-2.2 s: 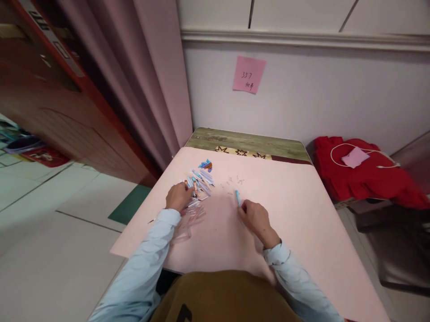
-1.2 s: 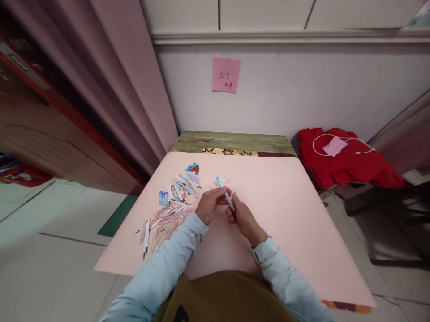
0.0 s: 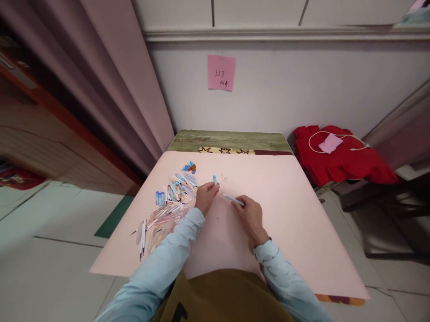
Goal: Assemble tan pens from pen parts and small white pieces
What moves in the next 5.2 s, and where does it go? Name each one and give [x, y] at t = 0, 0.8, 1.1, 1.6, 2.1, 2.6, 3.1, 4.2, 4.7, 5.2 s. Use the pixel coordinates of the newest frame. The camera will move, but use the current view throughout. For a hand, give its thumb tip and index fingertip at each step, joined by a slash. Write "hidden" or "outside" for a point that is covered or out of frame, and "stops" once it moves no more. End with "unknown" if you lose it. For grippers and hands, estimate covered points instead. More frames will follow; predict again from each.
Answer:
pale blue pen barrel: [234, 200] [235, 197] [229, 195] [191, 198] stops
turquoise pen grip: [215, 179] [218, 182] [194, 181] [161, 186] [168, 192] hidden hidden hidden hidden hidden
left hand: [221, 185]/[220, 186] [224, 186]/[223, 189] [200, 187]/[200, 188] [169, 190]/[166, 194] [175, 192]/[169, 192] [212, 201]/[209, 187] [216, 187]/[215, 177] [212, 188]/[216, 182] [209, 194]/[213, 187] [209, 195]/[211, 186]
right hand: [235, 202]/[235, 202] [234, 197]/[234, 196] [237, 193]/[233, 200] [199, 200]/[199, 198] [228, 226]/[229, 221] [229, 201]/[235, 190] [221, 187]/[226, 175] [237, 177]/[232, 172] [252, 196]/[248, 190] [240, 195]/[238, 192]

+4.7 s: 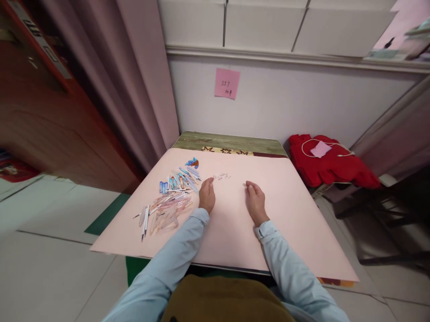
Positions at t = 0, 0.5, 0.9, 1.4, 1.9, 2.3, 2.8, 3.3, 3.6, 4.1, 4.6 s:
left hand: [211, 184]/[214, 179] [210, 184]/[213, 177] [215, 183]/[212, 172] [231, 184]/[233, 181] [235, 187]/[237, 186] [213, 177]/[205, 166] [214, 182]/[205, 170] [218, 183]/[212, 172] [219, 182]/[216, 171] unknown
right hand: [251, 187]/[247, 183] [239, 184]/[238, 183] [235, 185]/[235, 192] [235, 185]/[235, 190] [235, 188]/[235, 190] [235, 187]/[236, 192] [235, 188]/[236, 192] [235, 188]/[236, 192] [235, 188]/[236, 192] [210, 175]/[209, 175] [194, 179]/[188, 174]

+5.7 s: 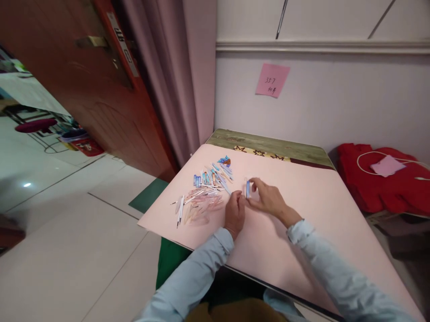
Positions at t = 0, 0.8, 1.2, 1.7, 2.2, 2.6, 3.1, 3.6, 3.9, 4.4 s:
blue pen grip: [249, 189] [247, 196] [259, 175] [256, 169] [254, 174] [252, 173] [251, 172] [245, 169] [243, 169] [241, 169]
left hand: [242, 197]/[244, 194] [249, 197]/[250, 200] [258, 176]/[258, 176] [257, 173]/[255, 169] [255, 177]/[251, 171] [254, 174]/[251, 169] [253, 174]/[250, 170] [248, 172]/[243, 166] [246, 172]/[241, 167] [244, 172]/[239, 166]
right hand: [250, 196]/[250, 181] [250, 206]/[247, 189] [260, 182]/[259, 169] [268, 180]/[266, 173] [268, 179]/[265, 176] [253, 182]/[253, 180] [256, 183]/[253, 178] [255, 183]/[254, 180] [260, 179]/[257, 176] [259, 182]/[260, 183]

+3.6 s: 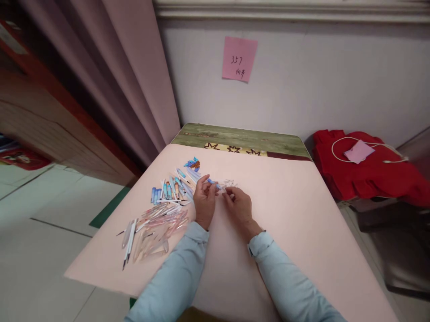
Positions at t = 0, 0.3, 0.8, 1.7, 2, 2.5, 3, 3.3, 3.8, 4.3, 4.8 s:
blue pen grip: [210, 182] [209, 181] [204, 182] [222, 190] [221, 190] [213, 187] [213, 182] [213, 184] [216, 190] [198, 190] [200, 198]
left hand: [215, 185]/[209, 176] [213, 185]/[208, 177] [210, 184]/[205, 177] [226, 195]/[227, 190] [228, 194]/[227, 192] [219, 187]/[214, 179] [219, 180]/[215, 179] [221, 188]/[216, 184] [222, 194]/[219, 191] [203, 194]/[197, 188] [142, 185]/[141, 181]
right hand: [226, 194]/[225, 190] [231, 190]/[228, 184] [229, 193]/[232, 193] [232, 193]/[230, 196] [232, 194]/[229, 197] [238, 188]/[235, 186] [228, 193]/[232, 182] [238, 192]/[238, 187] [238, 196]/[236, 193] [237, 197]/[233, 196] [236, 196]/[232, 196]

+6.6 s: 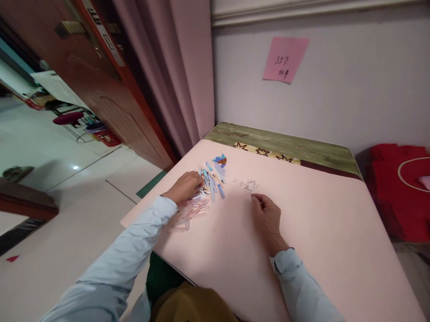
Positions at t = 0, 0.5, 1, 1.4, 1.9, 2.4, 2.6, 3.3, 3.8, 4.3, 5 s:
left hand: [199, 189]/[202, 190] [210, 182]/[212, 182] [222, 168]/[225, 169] [227, 165]/[227, 166] [224, 170]/[224, 166] [226, 167]/[226, 164] [226, 166]/[225, 163] [227, 169]/[224, 165] [223, 168]/[222, 167] [221, 166]/[220, 163] [245, 184]/[244, 185]

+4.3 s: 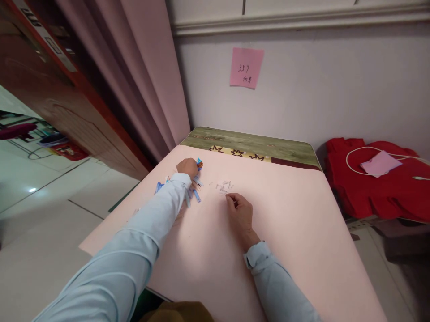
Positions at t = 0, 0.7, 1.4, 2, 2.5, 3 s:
left hand: [196, 172]/[196, 170] [218, 188]/[219, 189] [221, 143]/[235, 178] [224, 150]/[236, 186] [220, 216]/[218, 218] [176, 192]/[177, 193]
right hand: [229, 198]/[225, 198] [233, 195]/[229, 195] [265, 145]/[246, 177] [257, 156]/[246, 185] [230, 197]/[231, 202] [226, 202]/[225, 206]

